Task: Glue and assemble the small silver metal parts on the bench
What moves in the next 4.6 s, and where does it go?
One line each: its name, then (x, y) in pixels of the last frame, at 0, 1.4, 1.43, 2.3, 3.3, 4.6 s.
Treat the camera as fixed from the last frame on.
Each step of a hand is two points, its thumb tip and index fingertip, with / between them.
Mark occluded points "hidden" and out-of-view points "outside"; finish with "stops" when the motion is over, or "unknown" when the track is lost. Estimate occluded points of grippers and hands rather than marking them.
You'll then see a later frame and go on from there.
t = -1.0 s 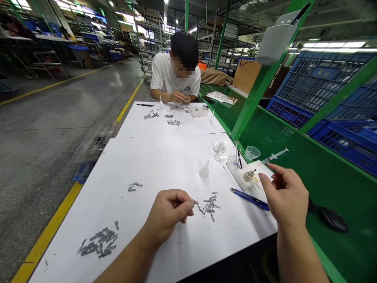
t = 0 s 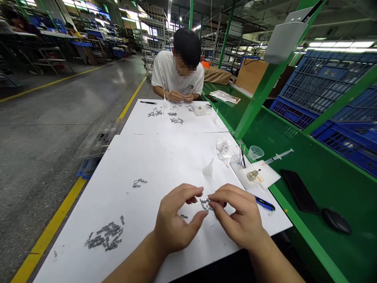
small silver metal assembly: (208, 202) (207, 202) (207, 201) (123, 198) hidden hidden
left hand: (203, 208)/(205, 192) (202, 205)/(209, 198) (202, 205)/(209, 197) (123, 198)/(125, 199) (176, 224)/(182, 218) (106, 248)/(114, 233)
right hand: (214, 205)/(207, 201) (214, 205)/(208, 201) (214, 205)/(209, 201) (214, 198)/(211, 200) (212, 202)/(209, 204) (188, 219)/(182, 230)

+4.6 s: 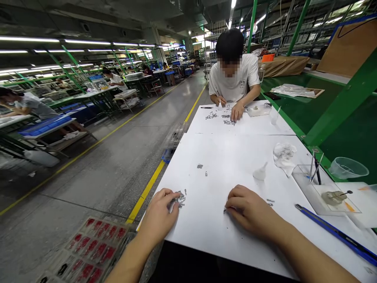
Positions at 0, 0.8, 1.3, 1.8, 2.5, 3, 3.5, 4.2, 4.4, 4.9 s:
white glue squeeze bottle: (260, 173) (260, 173) (260, 173) (264, 166) (285, 162) (278, 164) (280, 165) (280, 167) (278, 168) (276, 165)
stained white tissue: (285, 156) (285, 156) (285, 156) (285, 156) (281, 143) (297, 148) (299, 148) (299, 162) (301, 167) (301, 153)
left hand: (178, 201)/(181, 195) (190, 190)/(193, 194) (212, 180)/(215, 186) (237, 185)/(237, 193) (274, 136)/(275, 140) (296, 139)/(277, 138) (299, 135)/(279, 131) (298, 142)/(295, 143) (298, 145)/(294, 145) (294, 130)/(292, 134)
right hand: (233, 208)/(227, 214) (237, 202)/(229, 206) (261, 169)/(269, 155) (260, 166)/(261, 153) (282, 163)/(292, 149) (274, 167)/(281, 151) (277, 166)/(283, 151) (276, 168)/(288, 151) (275, 168)/(287, 151) (273, 169)/(282, 153)

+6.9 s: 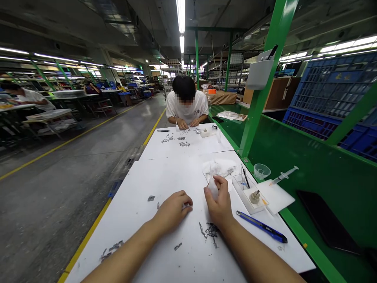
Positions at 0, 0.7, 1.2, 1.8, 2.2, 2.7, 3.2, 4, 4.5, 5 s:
white glue squeeze bottle: (213, 189) (214, 188) (215, 183) (217, 197) stops
left hand: (190, 207)/(192, 208) (187, 204)/(190, 205) (192, 213)/(195, 205) stops
right hand: (206, 189)/(213, 177) (213, 186)/(212, 183) (217, 179)/(213, 180) (211, 193)/(208, 197) stops

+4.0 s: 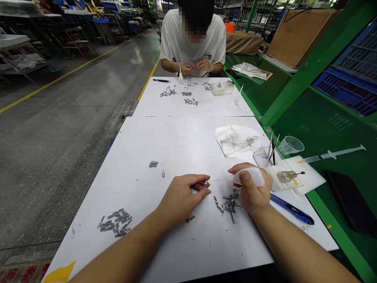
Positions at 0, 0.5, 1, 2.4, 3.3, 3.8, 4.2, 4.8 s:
white glue squeeze bottle: (249, 178) (249, 177) (249, 177) (250, 178) (251, 180) (250, 180) (250, 180) (258, 177)
right hand: (240, 171)/(231, 174) (240, 171)/(230, 175) (240, 171)/(231, 175) (242, 172)/(231, 175) (240, 174)/(231, 178) (239, 174)/(231, 178) (240, 175)/(230, 178) (254, 169)/(239, 173)

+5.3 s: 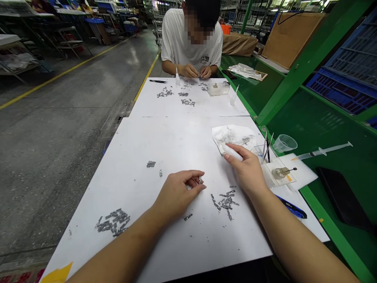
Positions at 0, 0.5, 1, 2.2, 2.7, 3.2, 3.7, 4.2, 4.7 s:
white glue squeeze bottle: (233, 154) (222, 158) stops
small silver metal frame piece: (200, 180) (193, 172) (191, 170) (197, 175) (199, 171) (199, 173) (200, 171) (202, 173) (202, 174)
small dark silver metal link: (188, 217) (188, 217) (186, 220) (203, 172) stops
left hand: (204, 184)/(205, 176) (197, 177)/(198, 167) (195, 174)/(195, 165) (199, 179)/(200, 170) (199, 176)/(201, 166) (199, 175)/(202, 167) stops
right hand: (226, 154)/(226, 146) (229, 158)/(243, 139) (189, 215)/(187, 223) (205, 172)/(204, 177) (205, 169)/(203, 176) (204, 170)/(202, 179) (203, 170)/(202, 180) (205, 171)/(204, 180) (205, 171)/(207, 181)

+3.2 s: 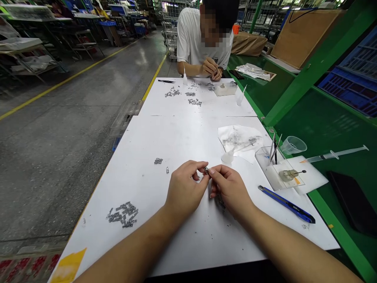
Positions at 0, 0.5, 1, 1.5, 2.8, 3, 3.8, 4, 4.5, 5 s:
small silver metal frame piece: (205, 171) (206, 169) (208, 171) (208, 172) (211, 175) stops
small dark silver metal link: (207, 171) (207, 168) (208, 171) (209, 171) (211, 174) (211, 174) (211, 175) (211, 175) (212, 174) (213, 177)
left hand: (205, 173)/(208, 165) (205, 173)/(209, 165) (207, 174)/(211, 165) (208, 174)/(210, 164) (210, 178)/(213, 168) (209, 178)/(213, 169) (209, 178)/(213, 170) (210, 178)/(213, 169) (210, 178)/(213, 166) (211, 180)/(216, 171)

